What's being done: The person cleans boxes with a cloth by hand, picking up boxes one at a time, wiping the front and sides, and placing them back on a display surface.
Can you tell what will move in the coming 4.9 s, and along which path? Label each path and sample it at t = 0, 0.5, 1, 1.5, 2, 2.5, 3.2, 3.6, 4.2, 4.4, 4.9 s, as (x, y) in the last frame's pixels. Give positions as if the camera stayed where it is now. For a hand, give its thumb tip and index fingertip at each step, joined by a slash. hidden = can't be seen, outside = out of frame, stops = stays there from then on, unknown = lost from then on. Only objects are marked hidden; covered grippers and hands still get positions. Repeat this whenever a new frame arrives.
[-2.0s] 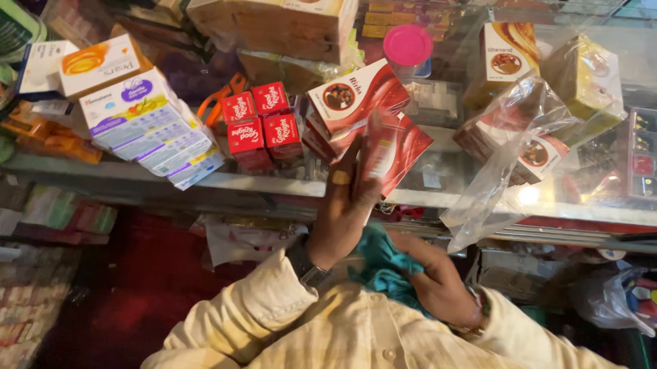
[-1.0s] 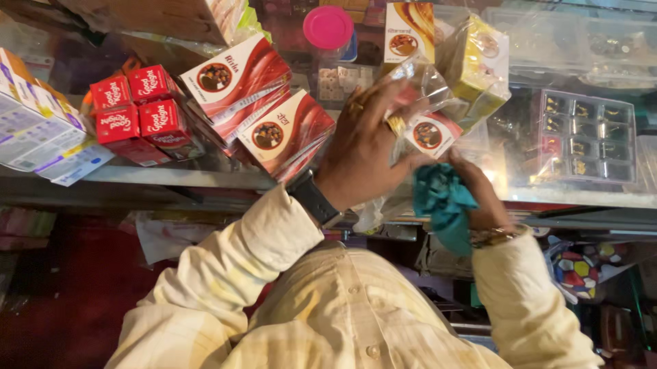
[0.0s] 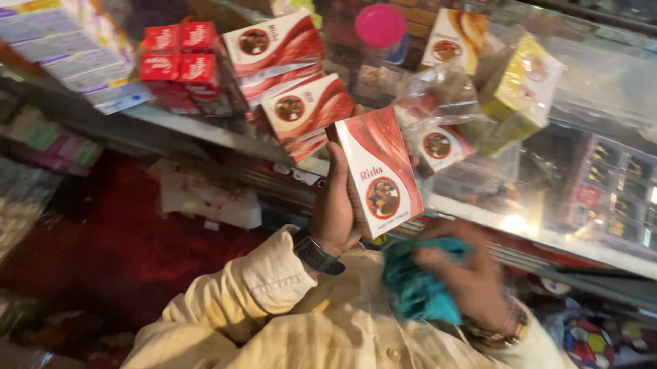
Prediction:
teal cloth: (421, 279) (320, 180) (266, 207) (242, 210) (253, 204) (259, 217) (273, 200) (228, 164) (203, 219) (225, 188) (236, 178)
red and white Ritha box: (378, 172) (317, 211) (259, 149) (198, 148) (200, 154) (218, 156) (210, 156) (223, 156) (210, 140) (211, 140) (234, 193)
left hand: (329, 144)/(388, 125) (289, 168)/(330, 139) (209, 155)/(269, 132) (190, 158)/(213, 122) (179, 148)/(204, 137) (200, 144)/(214, 143) (218, 161)/(180, 106) (202, 156)/(240, 125) (182, 166)/(224, 141) (207, 201)/(205, 136) (234, 227)/(236, 161)
right hand: (415, 252)/(421, 233) (324, 206)/(314, 167) (277, 234)/(262, 201) (266, 224)/(239, 194) (253, 208)/(253, 195) (263, 207)/(260, 191) (277, 188)/(270, 171) (224, 166)/(237, 116) (228, 228)/(209, 203) (244, 206)/(236, 173) (225, 144)/(217, 136)

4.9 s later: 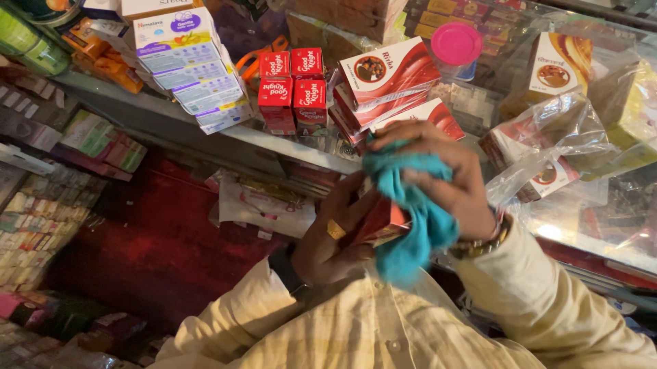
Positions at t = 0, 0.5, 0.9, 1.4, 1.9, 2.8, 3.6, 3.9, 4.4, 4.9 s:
teal cloth: (411, 210) (337, 194) (362, 216) (349, 199) (382, 207) (402, 122) (362, 198) (361, 196) (328, 242) (385, 154)
red and white Ritha box: (382, 220) (332, 123) (336, 144) (357, 123) (372, 250) (384, 211) (369, 145) (347, 142) (348, 149) (347, 128)
left hand: (374, 254)/(375, 188) (322, 173)/(344, 132) (304, 142)/(355, 140) (380, 219)/(374, 189) (356, 183)/(366, 154) (367, 178)/(375, 157) (352, 161)/(382, 139) (327, 171)/(369, 154) (347, 154)/(378, 140) (343, 176)/(362, 152)
right hand: (403, 176)/(385, 167) (345, 214)/(339, 176) (369, 236)/(354, 218) (359, 233)/(355, 177) (374, 226)/(374, 176) (408, 137)/(403, 105) (370, 218)/(374, 160) (367, 222)/(359, 178) (365, 249)/(350, 205) (415, 134)/(402, 104)

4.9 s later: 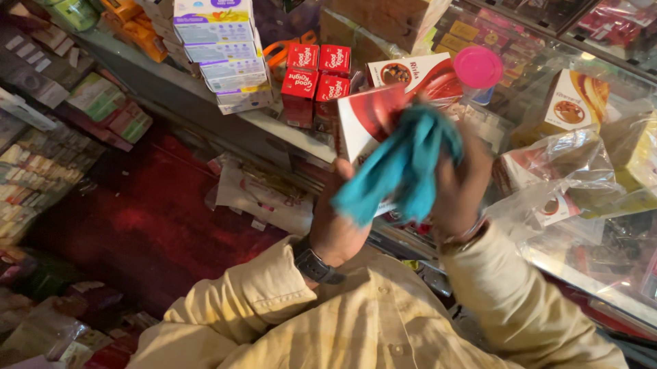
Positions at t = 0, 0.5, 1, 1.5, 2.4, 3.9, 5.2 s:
teal cloth: (406, 164) (393, 200) (411, 172) (370, 167) (458, 166) (405, 174) (402, 169)
red and white Ritha box: (372, 133) (360, 134) (382, 174) (365, 205) (362, 179) (367, 183) (391, 248)
left hand: (361, 180)/(381, 159) (356, 160)/(322, 109) (415, 226)/(364, 150) (353, 194)/(377, 178) (343, 175)/(380, 163) (392, 229)/(393, 207) (395, 220)/(401, 182)
right hand: (439, 149)/(430, 119) (414, 201)/(403, 174) (401, 184)/(395, 155) (378, 169)/(382, 120) (483, 180)/(478, 138) (423, 173)/(431, 137) (427, 163)/(424, 124)

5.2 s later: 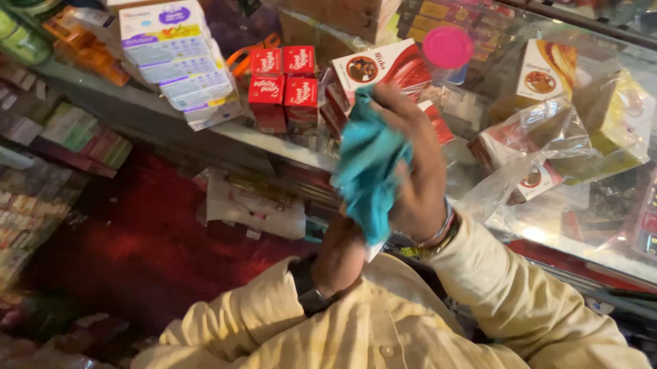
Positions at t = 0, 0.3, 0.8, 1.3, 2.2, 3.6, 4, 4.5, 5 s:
teal cloth: (370, 164) (378, 175) (402, 125) (403, 207) (415, 181) (553, 291) (509, 263) (340, 163) (348, 159)
red and white Ritha box: (372, 244) (362, 226) (359, 206) (338, 165) (420, 115) (415, 121) stops
red and white Ritha box: (526, 169) (526, 169) (526, 169) (526, 169) (526, 169) (583, 211) (445, 168) (366, 177) (356, 210)
left hand: (371, 216)/(375, 177) (376, 239)/(381, 193) (345, 263)/(379, 194) (300, 168)/(338, 153) (415, 122)/(418, 95) (527, 201)/(520, 153) (403, 160)/(447, 144) (341, 178)/(364, 152) (339, 177)/(357, 163)
right hand: (393, 155)/(386, 117) (402, 170)/(392, 148) (415, 110)/(401, 101) (403, 221)/(386, 208) (431, 152)/(407, 148) (580, 263)/(587, 235) (518, 244)/(538, 192) (380, 217)/(361, 169) (367, 209)/(361, 164)

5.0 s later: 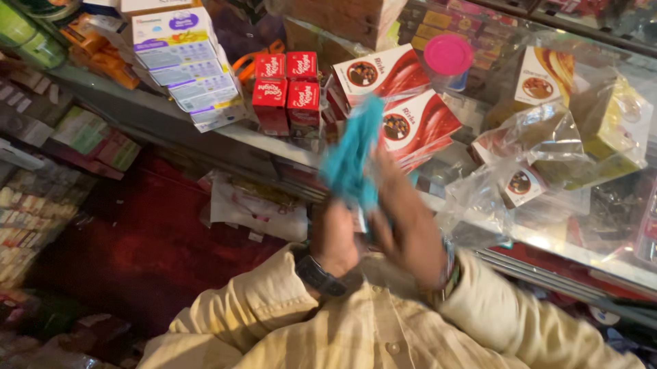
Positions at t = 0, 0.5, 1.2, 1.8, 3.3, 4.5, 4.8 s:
teal cloth: (354, 159) (338, 177) (360, 221) (361, 230) (402, 123) (342, 173) (330, 238)
red and white Ritha box: (361, 210) (359, 154) (355, 171) (340, 163) (376, 208) (330, 197) (326, 156)
left hand: (345, 177)/(363, 164) (365, 195)/(373, 168) (353, 192)/(334, 155) (337, 166)/(324, 145) (390, 204)/(387, 153) (312, 187)/(320, 151) (284, 166)/(337, 143)
right hand: (373, 209)/(367, 164) (375, 218)/(380, 169) (383, 229)/(381, 195) (397, 237)/(388, 220) (410, 142)/(399, 124) (347, 187)/(350, 134) (350, 233)/(332, 199)

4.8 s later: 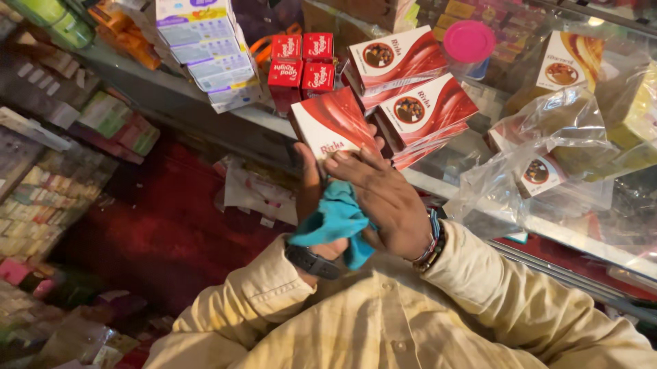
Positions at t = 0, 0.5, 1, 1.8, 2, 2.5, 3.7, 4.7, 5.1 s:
teal cloth: (337, 220) (399, 129) (430, 157) (408, 223) (362, 222) (440, 183) (379, 177) (369, 119) (331, 132)
red and white Ritha box: (335, 133) (349, 147) (352, 133) (365, 187) (363, 186) (359, 182) (320, 112) (370, 189) (360, 207)
left hand: (292, 147)/(347, 126) (332, 152)/(335, 143) (334, 152)/(324, 127) (381, 208)/(366, 171) (384, 220)/(378, 193) (371, 201)/(351, 163) (279, 106)/(307, 136) (368, 169)/(372, 136) (343, 191)/(352, 170)
right hand: (357, 216)/(340, 180) (400, 162)/(389, 139) (429, 157)/(413, 143) (411, 230)/(414, 209) (382, 218)/(346, 167) (459, 182)/(446, 128) (390, 181)/(381, 150) (381, 148)/(369, 102) (346, 143)/(341, 97)

